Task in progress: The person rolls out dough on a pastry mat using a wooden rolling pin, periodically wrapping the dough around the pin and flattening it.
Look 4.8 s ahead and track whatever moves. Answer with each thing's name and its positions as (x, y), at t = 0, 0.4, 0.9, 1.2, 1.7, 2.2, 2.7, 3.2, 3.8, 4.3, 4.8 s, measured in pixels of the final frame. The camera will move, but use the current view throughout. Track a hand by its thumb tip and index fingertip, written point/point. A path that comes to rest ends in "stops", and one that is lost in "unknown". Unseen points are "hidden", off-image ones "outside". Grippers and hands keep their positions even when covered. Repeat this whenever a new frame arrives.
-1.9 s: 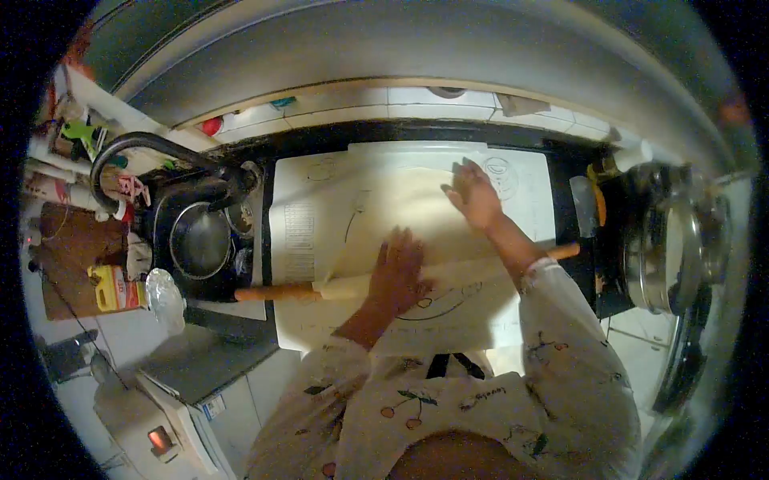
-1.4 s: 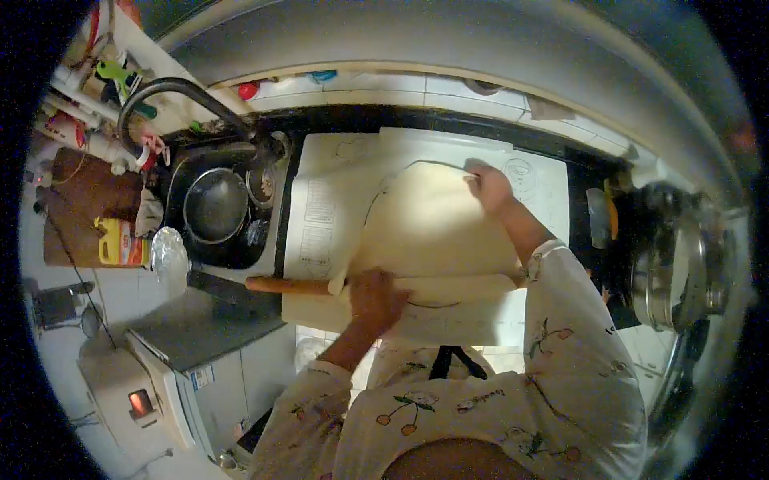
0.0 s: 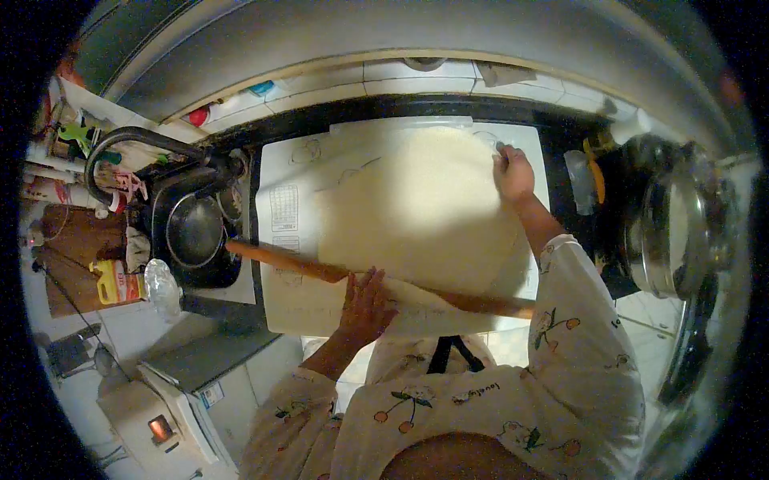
long wooden rolling pin: (384, 288) (375, 322) (363, 337) (393, 328) (394, 260) (399, 276) (413, 321) (417, 331) (407, 267) (409, 256) (406, 267)
pale sheet of dough: (421, 216) (408, 227) stops
left hand: (393, 304)/(389, 275) (368, 327)/(371, 312) (344, 344)/(348, 331) (339, 336)/(337, 321) (337, 282)/(315, 260) (353, 299)/(320, 272) (381, 334)/(349, 311) (389, 348)/(356, 325) (363, 292)/(347, 275) (369, 280)/(335, 253) (382, 304)/(346, 272)
right hand: (495, 157)/(502, 148) (490, 185)/(499, 163) (521, 267)/(533, 237) (525, 296)/(532, 271) (473, 182)/(481, 149) (502, 221)/(505, 190) (505, 277)/(512, 246) (505, 295)/(520, 265) (503, 235)/(501, 202) (497, 199)/(503, 170) (514, 224)/(517, 195)

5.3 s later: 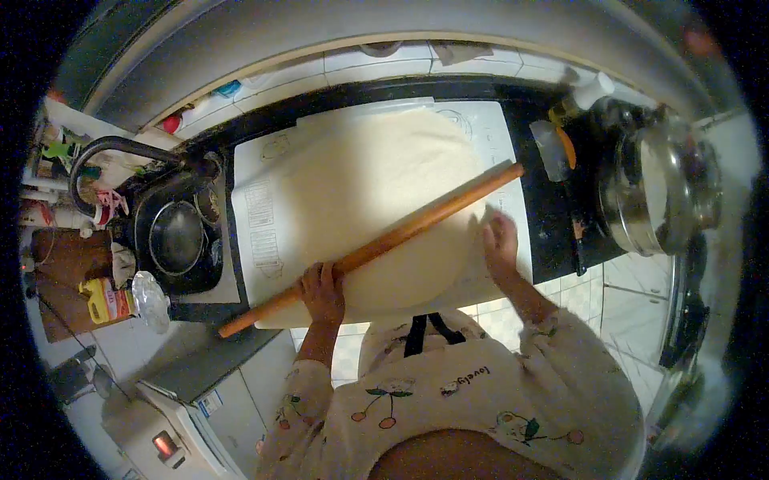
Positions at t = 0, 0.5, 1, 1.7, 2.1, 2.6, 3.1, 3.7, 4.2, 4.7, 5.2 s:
long wooden rolling pin: (375, 248) (398, 263) (387, 248) (416, 276) (399, 270) (386, 253) (378, 250) (365, 217) (361, 196) (384, 263) (385, 255)
pale sheet of dough: (379, 210) (383, 210) (372, 194) (388, 208) (389, 215) (386, 205) (382, 204) (374, 192) (368, 183) (391, 247) (394, 249)
left hand: (341, 279)/(330, 263) (382, 295)/(368, 272) (374, 257)/(365, 243) (410, 291)/(401, 270) (406, 253)/(372, 228) (377, 229)/(338, 207) (366, 263)/(327, 233) (320, 224)/(286, 206) (282, 218)/(254, 208) (298, 282)/(290, 283) (288, 264)/(267, 251)
right hand: (483, 224)/(490, 210) (448, 257)/(451, 262) (423, 218)/(422, 212) (443, 268)/(428, 256) (404, 240)/(398, 206) (388, 203)/(385, 173) (420, 211)/(416, 172) (415, 151)/(426, 119) (444, 123)/(452, 106) (490, 192)/(496, 186) (484, 156)/(484, 146)

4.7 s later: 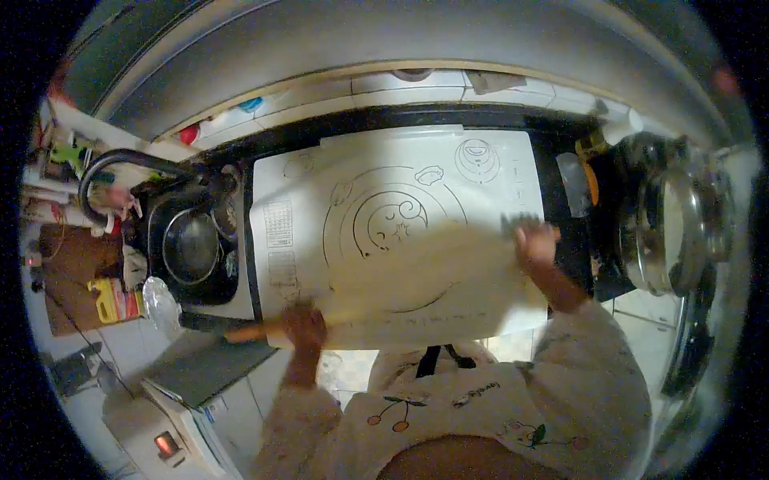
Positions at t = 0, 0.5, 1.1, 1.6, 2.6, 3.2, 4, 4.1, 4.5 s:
long wooden rolling pin: (402, 294) (405, 289) (377, 190) (377, 222) (384, 239) (381, 286) (386, 363) (395, 359) (377, 314)
pale sheet of dough: (411, 278) (414, 285) (390, 189) (399, 203) (397, 210) (393, 219) (394, 254) stops
left hand: (314, 305)/(306, 304) (305, 288)/(285, 273) (284, 212)/(273, 199) (352, 226)/(336, 200) (353, 161)/(343, 152) (387, 293)/(380, 261) (340, 370)/(339, 359) (337, 371)/(334, 361) (355, 344)/(344, 329)
right hand: (513, 229)/(519, 222) (511, 194)/(511, 183) (493, 133)/(499, 147) (493, 198)/(495, 180) (413, 245)/(398, 223) (421, 300)/(422, 269) (489, 344)/(490, 328) (501, 333)/(515, 311) (476, 296)/(480, 282)

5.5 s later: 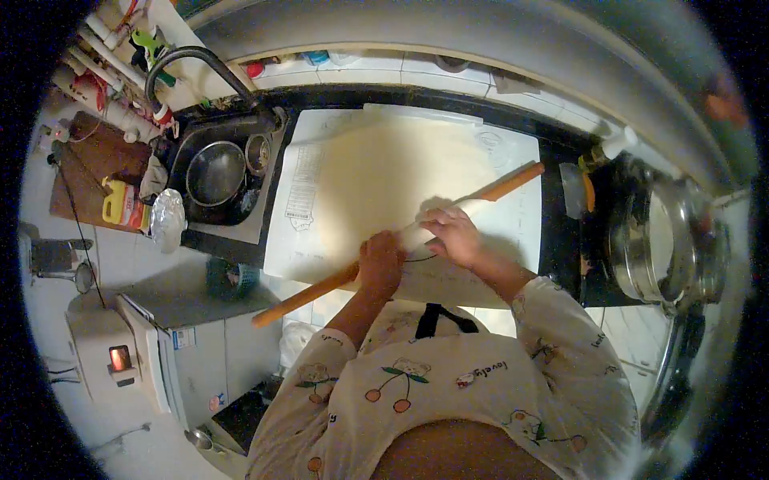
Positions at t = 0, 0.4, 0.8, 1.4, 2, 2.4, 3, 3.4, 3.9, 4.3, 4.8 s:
long wooden rolling pin: (401, 242) (412, 263) (410, 249) (397, 227) (393, 222) (394, 223) (387, 204) (375, 183) (382, 198) (382, 187) (387, 145)
pale sheet of dough: (402, 194) (406, 200) (406, 197) (402, 189) (400, 187) (401, 188) (398, 179) (394, 172) (398, 201) (397, 192) (399, 149)
left hand: (400, 255)/(394, 234) (417, 286)/(407, 256) (418, 246)/(389, 218) (380, 201)/(347, 175) (359, 229)/(327, 202) (358, 239)/(329, 207) (334, 215)/(313, 189) (297, 216)/(287, 217) (288, 183)/(280, 173) (292, 186)/(282, 180) (302, 156)/(294, 152)
right hand: (431, 242)/(425, 224) (441, 261)/(431, 243) (415, 224)/(416, 195) (407, 180)/(413, 153) (470, 174)/(474, 153) (474, 170)/(487, 145) (478, 162)/(485, 141) (493, 146)/(498, 150) (498, 146)/(505, 152) (504, 140)/(508, 148) (497, 133)/(500, 139)

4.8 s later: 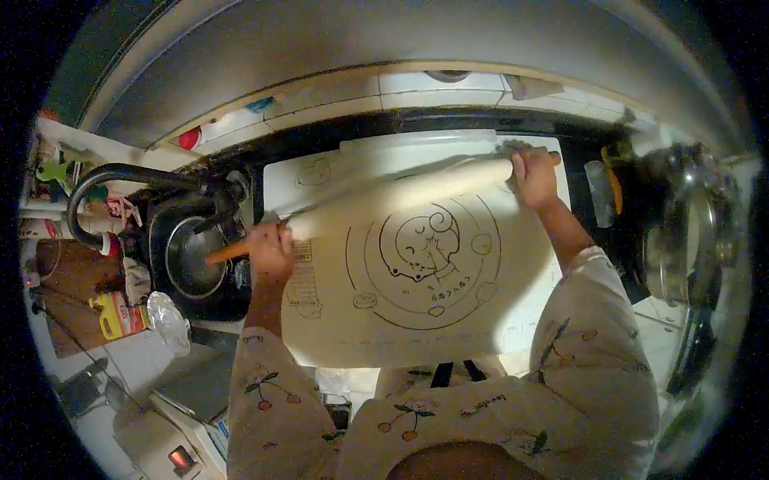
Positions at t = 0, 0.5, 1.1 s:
long wooden rolling pin: (384, 199) (386, 230) (387, 208)
pale sheet of dough: (399, 194) (403, 222) (400, 203)
left hand: (284, 232)/(272, 228) (359, 258)/(348, 228) (368, 235)/(374, 201)
right hand: (518, 153)/(520, 157) (518, 189)/(513, 176) (436, 215)/(422, 179)

